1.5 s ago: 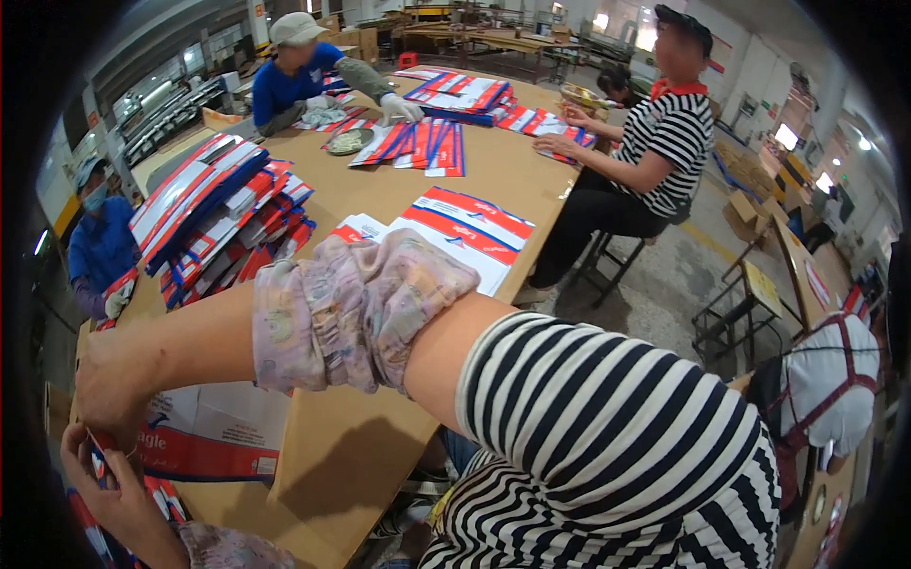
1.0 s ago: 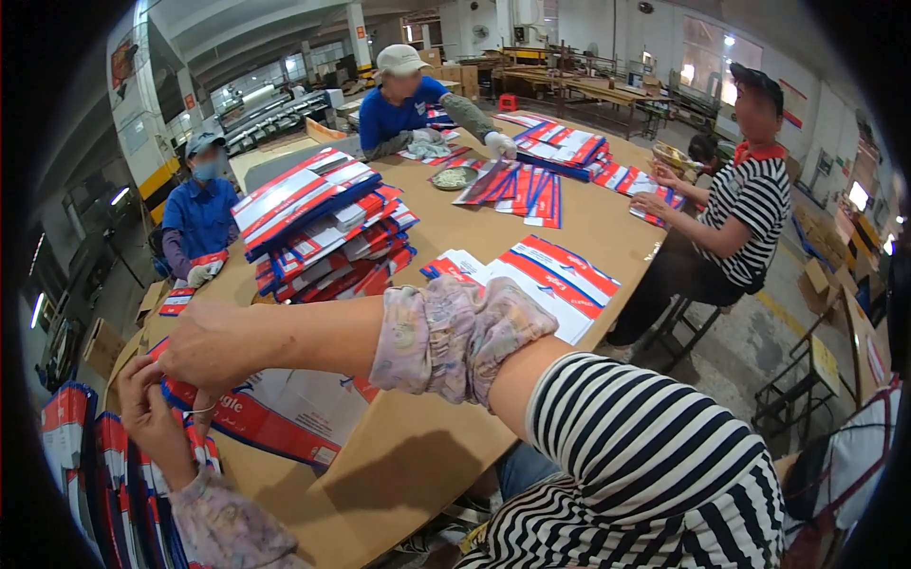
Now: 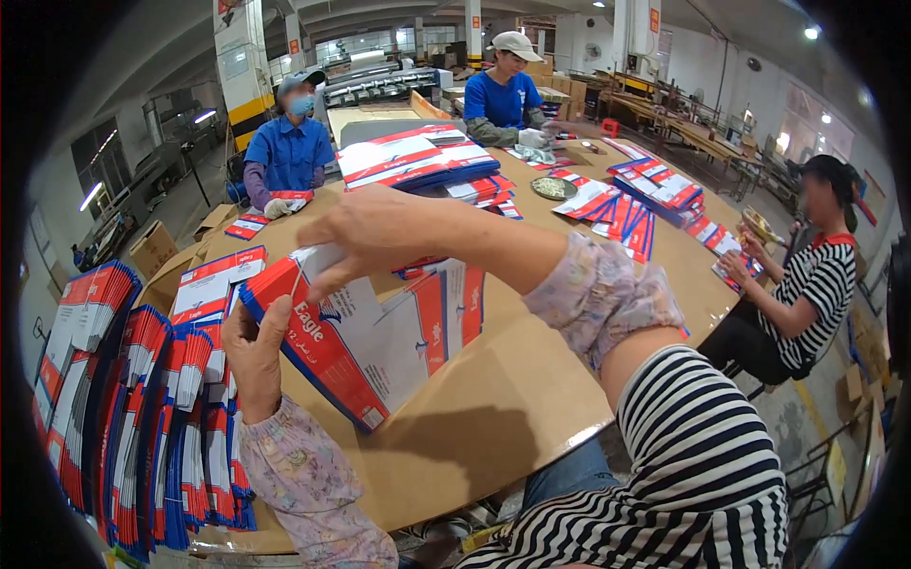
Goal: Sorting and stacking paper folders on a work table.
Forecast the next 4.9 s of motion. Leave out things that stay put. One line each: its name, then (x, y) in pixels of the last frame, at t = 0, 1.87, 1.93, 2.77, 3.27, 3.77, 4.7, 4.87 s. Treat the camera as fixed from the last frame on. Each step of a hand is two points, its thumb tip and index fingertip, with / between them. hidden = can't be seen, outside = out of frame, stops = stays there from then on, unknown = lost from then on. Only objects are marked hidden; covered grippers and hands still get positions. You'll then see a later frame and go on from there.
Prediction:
banded bundle of red, white and blue Eagle paper folders: (373, 330) (352, 312) (358, 311) (357, 330) (373, 312) (401, 308) (354, 319) (348, 318)
left hand: (280, 299)/(277, 287) (338, 359)/(320, 355) (341, 363)/(325, 362) (357, 393)/(344, 394) (365, 374)/(341, 370) (389, 377)/(366, 363) (374, 383)/(358, 379) (367, 385)/(349, 380)
right hand: (320, 308)/(320, 258) (494, 255)/(507, 239) (489, 271)/(486, 269) (476, 287)/(461, 294) (480, 288)/(463, 293) (486, 283)/(472, 291) (476, 285)/(459, 293) (461, 290)/(445, 299)

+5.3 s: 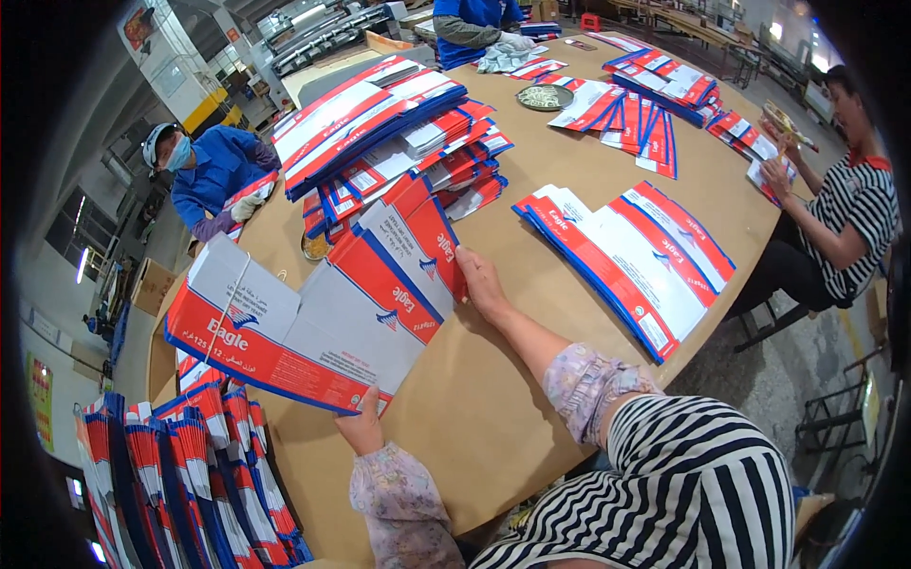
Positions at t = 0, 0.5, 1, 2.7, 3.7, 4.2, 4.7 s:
banded bundle of red, white and blue Eagle paper folders: (339, 316) (340, 323) (339, 320) (349, 333) (365, 316) (395, 307) (340, 317)
left hand: (370, 387)/(346, 382) (380, 390)/(352, 386) (377, 389)/(342, 381) (358, 398)/(331, 393) (375, 389)/(339, 385) (393, 391)/(358, 380) (379, 386)/(364, 381)
right hand: (457, 251)/(442, 267) (464, 253)/(451, 254) (464, 249)/(445, 259) (459, 250)/(443, 263) (466, 247)/(454, 255) (481, 239)/(461, 247) (463, 244)/(443, 256)

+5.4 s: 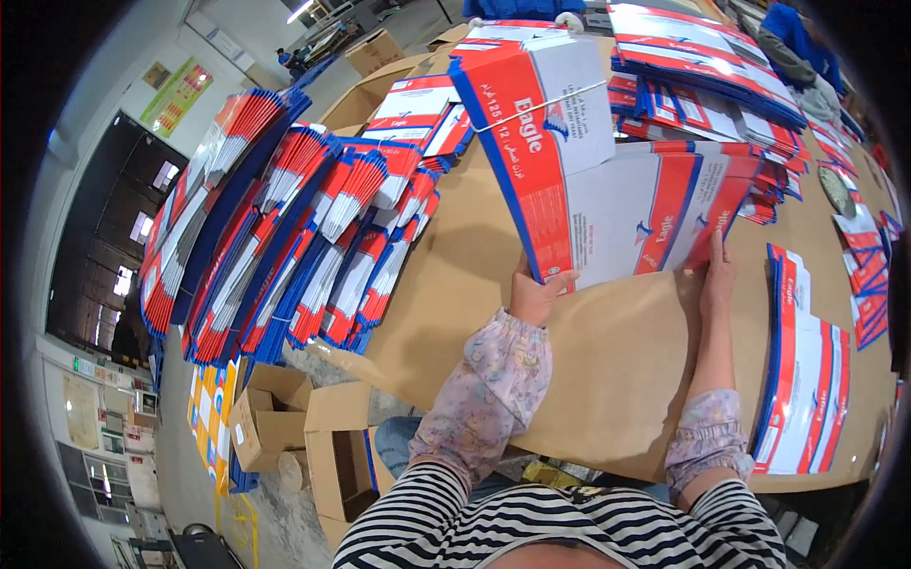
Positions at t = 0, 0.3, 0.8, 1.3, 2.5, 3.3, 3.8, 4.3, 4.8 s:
banded bundle of red, white and blue Eagle paper folders: (605, 206) (602, 204) (595, 202) (531, 118) hidden (423, 107) (405, 106) (435, 107) (435, 107)
left hand: (578, 274)/(558, 243) (578, 272)/(559, 247) (547, 257)/(546, 242) (483, 189)/(503, 176) unknown
right hand: (718, 234)/(706, 226) (720, 233)/(708, 228) (746, 237)/(719, 223) (677, 249)/(674, 243) (620, 254)/(617, 248) (618, 257)/(615, 248) (609, 251)/(606, 244) (606, 253)/(608, 246) (625, 246)/(631, 242)

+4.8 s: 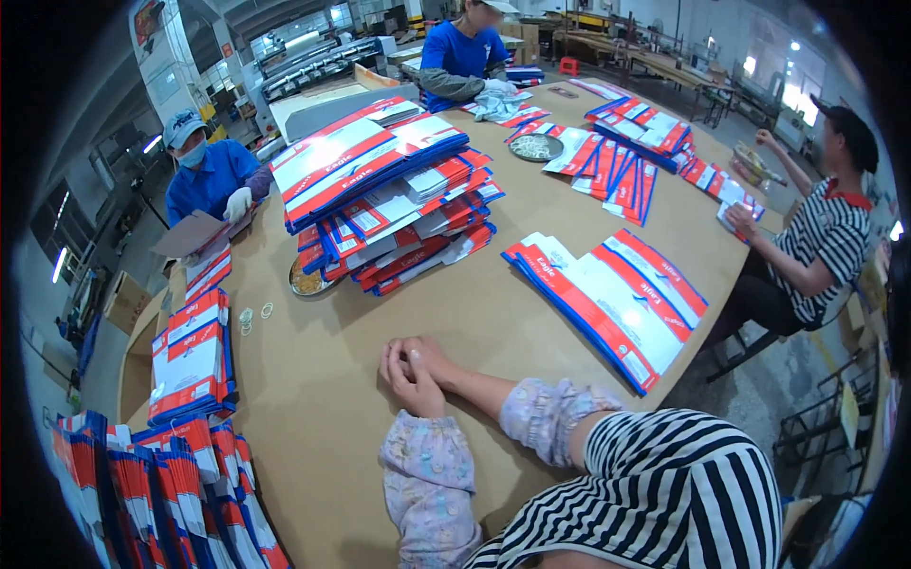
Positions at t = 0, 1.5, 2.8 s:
left hand: (417, 353)/(399, 343) outside outside
right hand: (398, 368)/(400, 360) (396, 373)/(394, 371) (384, 397)/(381, 392)

